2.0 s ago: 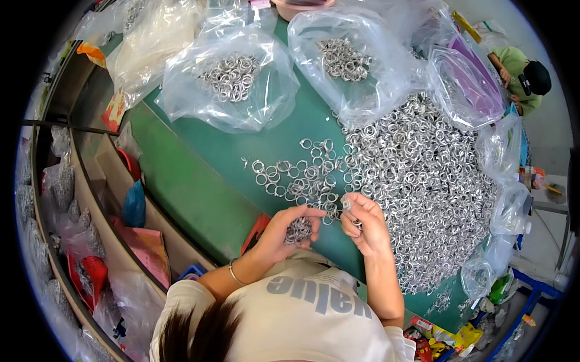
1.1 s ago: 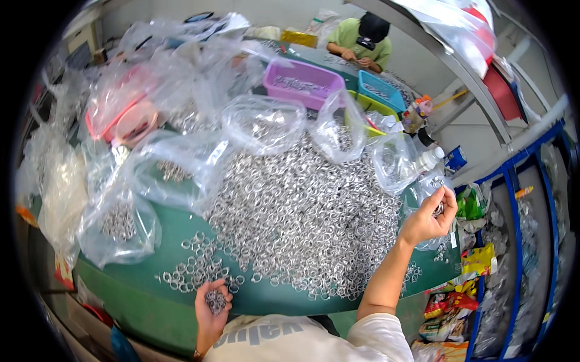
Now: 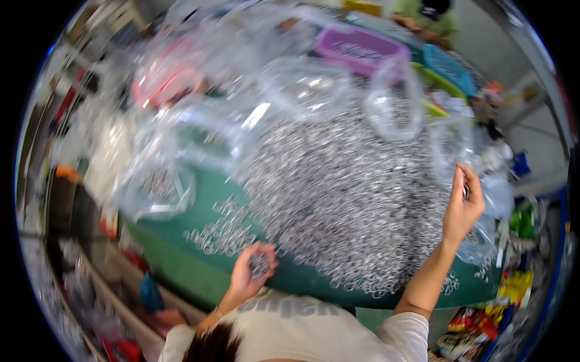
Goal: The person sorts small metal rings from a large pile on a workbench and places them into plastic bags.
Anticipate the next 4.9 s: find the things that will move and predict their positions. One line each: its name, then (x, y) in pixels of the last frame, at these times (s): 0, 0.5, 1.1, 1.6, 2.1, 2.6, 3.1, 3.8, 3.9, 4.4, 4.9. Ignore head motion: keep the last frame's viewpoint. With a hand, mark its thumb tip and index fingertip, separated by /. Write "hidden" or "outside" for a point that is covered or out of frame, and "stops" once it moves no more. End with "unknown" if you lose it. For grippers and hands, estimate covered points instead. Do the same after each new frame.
handful of small silver rings: (259, 264) (246, 273) (234, 270) (235, 270) (237, 270) (243, 270) (247, 272) (243, 277) stops
small bunch of silver rings: (466, 192) hidden hidden (281, 228) (274, 229) (267, 250) (272, 260) hidden hidden hidden hidden
left hand: (255, 243)/(271, 248) (241, 253)/(258, 256) (229, 253)/(245, 256) (229, 251)/(246, 256) (229, 250)/(249, 254) (239, 249)/(254, 251) (249, 256)/(260, 256) (244, 258)/(253, 266) (243, 258)/(252, 266) (239, 260)/(254, 264) (239, 260)/(254, 256)
right hand: (452, 172)/(452, 166) (260, 217)/(257, 201) (249, 220)/(251, 212) (267, 228)/(274, 229) (261, 229)/(263, 218) (252, 253)/(250, 246) (259, 259)/(253, 253) (252, 222)/(257, 211) (257, 228)/(260, 218) (279, 259)/(279, 232) (294, 248)/(299, 228)

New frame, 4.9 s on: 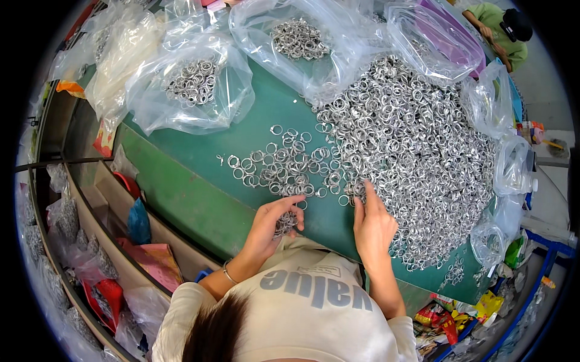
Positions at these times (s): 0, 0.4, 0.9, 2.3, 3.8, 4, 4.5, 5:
handful of small silver rings: (285, 223) (281, 220) (286, 228) (292, 233) (293, 232) (291, 233) (288, 225) (295, 222)
small bunch of silver rings: hidden hidden hidden hidden (356, 219) (379, 221) (432, 225) (524, 229)
left hand: (287, 201)/(304, 199) (283, 196)/(300, 195) (290, 205)/(307, 205) (299, 212)/(311, 212) (300, 212)/(314, 213) (297, 211)/(312, 214) (295, 202)/(308, 204) (302, 198)/(312, 201)
right hand: (355, 201)/(369, 180) (340, 202)/(354, 181) (335, 212)/(338, 199) (340, 209)/(342, 210) (343, 212)/(345, 210) (360, 210)/(356, 210) (424, 213)/(421, 212) (529, 218)/(533, 219)

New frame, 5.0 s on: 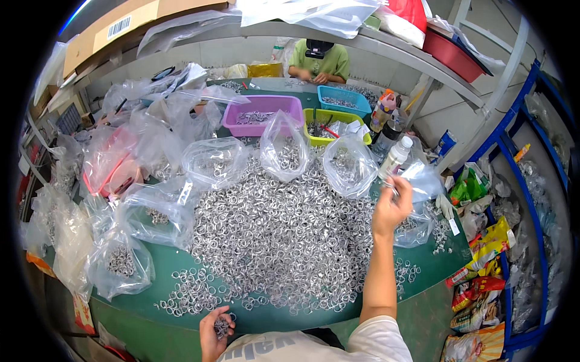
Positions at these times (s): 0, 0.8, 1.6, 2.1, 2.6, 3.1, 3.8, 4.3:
handful of small silver rings: (222, 327) hidden (239, 340) (239, 335) (235, 341) (229, 335) (226, 335) (233, 327)
small bunch of silver rings: (394, 192) (333, 278) (302, 290) (276, 294) hidden hidden (255, 298) (418, 236)
right hand: (389, 180)/(394, 176) (332, 259)/(331, 260) (303, 273)/(292, 269) (261, 296)/(259, 297) (246, 293)/(246, 291) (243, 301)/(241, 294) (246, 294)/(247, 292) (409, 230)/(413, 229)

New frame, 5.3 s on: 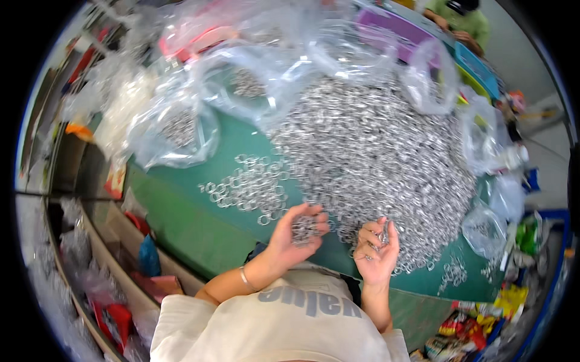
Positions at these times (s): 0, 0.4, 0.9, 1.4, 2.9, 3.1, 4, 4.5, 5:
handful of small silver rings: (304, 229) (303, 231) (309, 226) (307, 151) hidden hidden hidden hidden hidden
small bunch of silver rings: (379, 241) (405, 250) (431, 259) hidden hidden hidden hidden (524, 255) (426, 256)
flat clear plastic bag: hidden hidden hidden hidden hidden hidden hidden (530, 177) (434, 185)
left hand: (303, 204)/(316, 208) (307, 207)/(311, 216) (314, 204)/(318, 208) (303, 123)/(320, 130) unknown
right hand: (393, 223)/(389, 221) (465, 275)/(453, 276) (443, 243)/(433, 241) (476, 183)/(463, 190) (416, 190)/(402, 191) (519, 105)/(500, 95) unknown

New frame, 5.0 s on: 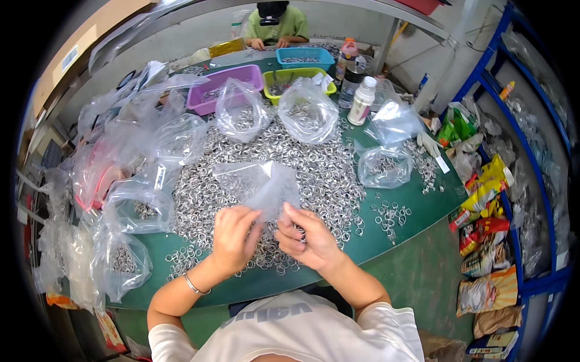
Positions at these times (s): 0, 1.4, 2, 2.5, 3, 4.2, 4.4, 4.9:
small bunch of silver rings: (300, 235) hidden hidden hidden hidden hidden (377, 207) (321, 240)
flat clear plastic bag: (263, 187) (242, 196) (240, 195) (239, 196) (238, 195) (239, 186) (264, 212) (195, 161)
small rolled-open clear bag of rings: (384, 167) (386, 166) (387, 167) (385, 166) (393, 149) (389, 155) stops
left hand: (256, 230)/(259, 212) (220, 192)/(217, 193) (215, 193)/(210, 198) (216, 196)/(211, 200) (212, 197)/(207, 201) (204, 196)/(201, 197) (246, 242)/(244, 239) (182, 172)/(179, 168)
right hand: (292, 201)/(290, 222) (398, 177)/(405, 176) (394, 172)/(398, 174) (383, 182)/(387, 178) (396, 166)/(398, 170) (372, 183)/(373, 181) (376, 192)/(373, 193) (312, 218)/(305, 227)

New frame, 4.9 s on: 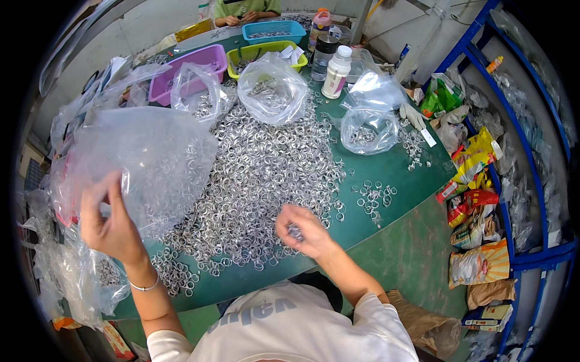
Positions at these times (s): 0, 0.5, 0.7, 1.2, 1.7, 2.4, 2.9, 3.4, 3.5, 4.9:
small bunch of silver rings: (295, 233) (295, 238) (294, 241) (305, 235) (316, 229) (291, 240) (255, 238) (212, 235) hidden hidden
flat clear plastic bag: (145, 167) (241, 181) (242, 178) (240, 181) (219, 176) (235, 188) (235, 210) (219, 242) (215, 250) (230, 233)
left hand: (131, 184)/(126, 183) (254, 238)/(245, 238) (266, 238)/(253, 233) (270, 229)/(247, 229) (234, 197)/(221, 205) (270, 232)/(269, 224) (240, 219)/(233, 214) (195, 239)/(196, 229) (212, 246)/(211, 236) (214, 247)/(186, 206)
right hand: (283, 210)/(277, 220) (266, 232)/(263, 223) (277, 234)/(275, 229) (285, 227)/(283, 226) (300, 222)/(297, 226) (278, 219)/(262, 216) (248, 177)/(237, 178) (241, 245)/(249, 203) (231, 244)/(232, 213) (245, 220)/(242, 186)

